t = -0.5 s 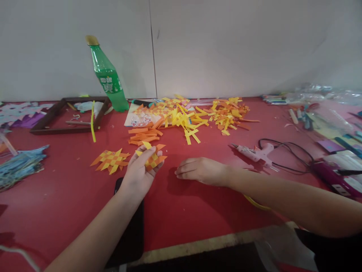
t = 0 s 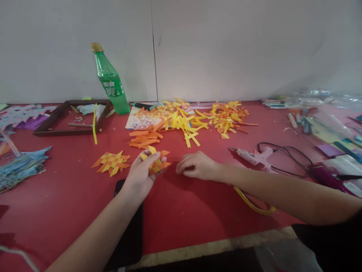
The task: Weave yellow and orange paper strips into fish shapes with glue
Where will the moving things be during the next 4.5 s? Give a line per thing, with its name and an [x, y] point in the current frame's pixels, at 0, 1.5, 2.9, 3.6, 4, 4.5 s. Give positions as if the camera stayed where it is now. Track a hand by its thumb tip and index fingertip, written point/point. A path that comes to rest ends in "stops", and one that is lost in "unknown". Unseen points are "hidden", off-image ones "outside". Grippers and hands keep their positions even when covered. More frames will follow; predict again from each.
woven yellow and orange paper fish: [156, 162] [182, 189] stops
clear plastic box of googly eyes: [144, 122] [138, 117] [184, 157] [188, 160] [183, 166] [183, 158]
left hand: [161, 154]/[152, 154] [183, 192]/[191, 177] [179, 166]/[177, 160] [187, 174]/[186, 169] [190, 180]/[187, 174] [182, 168]/[181, 163]
right hand: [182, 169]/[178, 174] [145, 125]/[143, 121] [197, 162]/[192, 158] [186, 171]/[185, 174] [182, 176]/[185, 177] [185, 166]/[188, 169]

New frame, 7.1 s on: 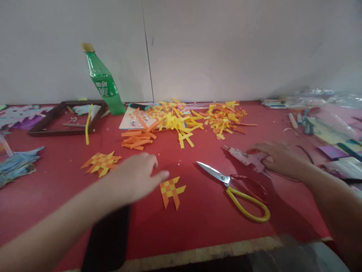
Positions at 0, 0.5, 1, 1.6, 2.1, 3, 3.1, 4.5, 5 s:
woven yellow and orange paper fish: [171, 190] [180, 190] [174, 171] [171, 166] [167, 167] stops
pink hot glue gun: [246, 158] [207, 150] [204, 170] [198, 171] [200, 174] [202, 174] [203, 175] [208, 177] [211, 178]
left hand: [168, 170]/[159, 171] [172, 187]/[172, 184] [176, 166]/[177, 171] [169, 164]/[165, 170] [166, 164]/[164, 166] [168, 165]/[164, 167] stops
right hand: [266, 156]/[250, 153] [209, 157]/[211, 146] [207, 174]/[203, 167] [204, 176]/[202, 169] [203, 173]/[202, 172] [202, 175]/[205, 173] stops

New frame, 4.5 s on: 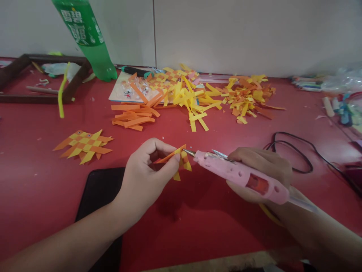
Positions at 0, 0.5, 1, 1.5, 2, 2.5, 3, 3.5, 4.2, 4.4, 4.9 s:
woven yellow and orange paper fish: [179, 158] [179, 158] [173, 152] [172, 150] [173, 151] [174, 153] [181, 163] [182, 165] [185, 165] [186, 167] [187, 167]
pink hot glue gun: [241, 176] [241, 176] [223, 144] [231, 149] [236, 150] [242, 152] [252, 155] stops
left hand: [180, 155]/[172, 157] [179, 157]/[172, 158] [171, 147]/[164, 149] [169, 144]/[162, 146] [171, 145]/[165, 147] [172, 147]/[166, 149] [181, 158]/[174, 159] [181, 160]/[175, 160] [185, 162]/[177, 163] [186, 166]/[179, 165] [187, 167]/[180, 164]
right hand: [227, 168]/[233, 171] [226, 169]/[229, 167] [232, 153]/[226, 138] [224, 146]/[221, 145] [194, 144]/[194, 149] [195, 138]/[194, 144] [190, 152]/[189, 156] [190, 153]/[188, 156] [193, 157]/[188, 156] [194, 158]/[194, 162] [194, 158]/[194, 162]

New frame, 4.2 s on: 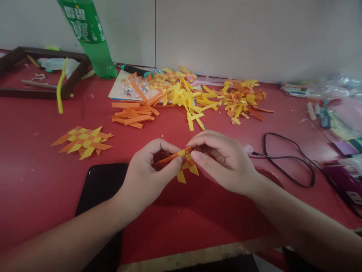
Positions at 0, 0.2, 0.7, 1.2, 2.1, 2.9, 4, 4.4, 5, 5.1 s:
woven yellow and orange paper fish: [184, 160] [185, 162] [186, 162] [188, 163] [188, 165] [186, 165] [177, 157] [175, 147] stops
pink hot glue gun: [244, 150] [244, 150] [244, 150] [244, 150] [244, 150] [244, 150] [244, 150] [224, 150] [255, 162] [257, 172]
left hand: [184, 158]/[176, 158] [185, 161]/[178, 160] [186, 162]/[179, 159] [189, 160]/[181, 161] [189, 160]/[181, 160] [186, 155]/[173, 146] [190, 160]/[179, 157] [177, 146]/[171, 142] [176, 145]/[169, 138] [176, 145]/[168, 139]
right hand: [192, 153]/[187, 152] [192, 153]/[193, 158] [192, 154]/[193, 158] [193, 152]/[196, 159] [193, 153]/[194, 160] [193, 153]/[197, 162] [209, 148]/[200, 142] [238, 152]/[225, 142] [234, 156]/[232, 149] [236, 160]/[234, 155]

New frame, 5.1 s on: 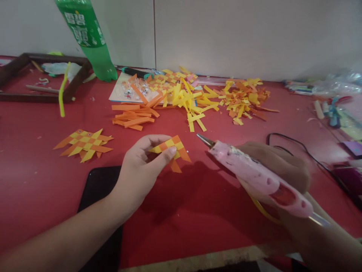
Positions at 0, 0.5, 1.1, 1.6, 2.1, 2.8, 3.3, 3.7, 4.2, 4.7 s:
woven yellow and orange paper fish: [173, 148] [176, 157] [175, 156] [175, 157] [176, 157] [174, 157] [178, 157] [172, 151] [173, 151] [190, 162]
pink hot glue gun: [259, 176] [232, 171] [232, 171] [232, 171] [231, 171] [228, 170] [230, 143] [238, 145] stops
left hand: [175, 148]/[168, 142] [177, 152]/[171, 152] [177, 152]/[171, 154] [178, 153]/[171, 156] [177, 154]/[171, 155] [177, 155]/[171, 157] [180, 155]/[175, 152] [173, 146]/[167, 143] [174, 149]/[166, 146] [180, 169]/[188, 176]
right hand: [238, 163]/[235, 158] [222, 164]/[220, 162] [223, 165]/[225, 167] [223, 164]/[227, 169] [225, 163]/[228, 170] [224, 162]/[229, 169] [238, 151]/[230, 139] [237, 139]/[222, 131] [189, 149]/[188, 153] [200, 149]/[199, 155]

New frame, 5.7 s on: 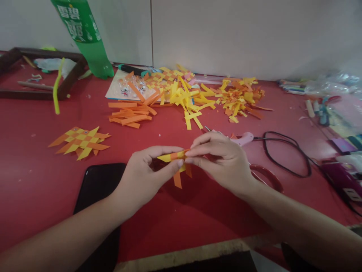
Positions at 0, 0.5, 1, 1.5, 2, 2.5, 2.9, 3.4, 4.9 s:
right hand: [186, 156]/[185, 157] [186, 157]/[184, 154] [188, 160]/[186, 149] [191, 156]/[188, 152] [194, 154]/[191, 157] [191, 155]/[190, 160] [192, 155]/[193, 157] [191, 157]/[190, 159] [192, 159]/[192, 157]

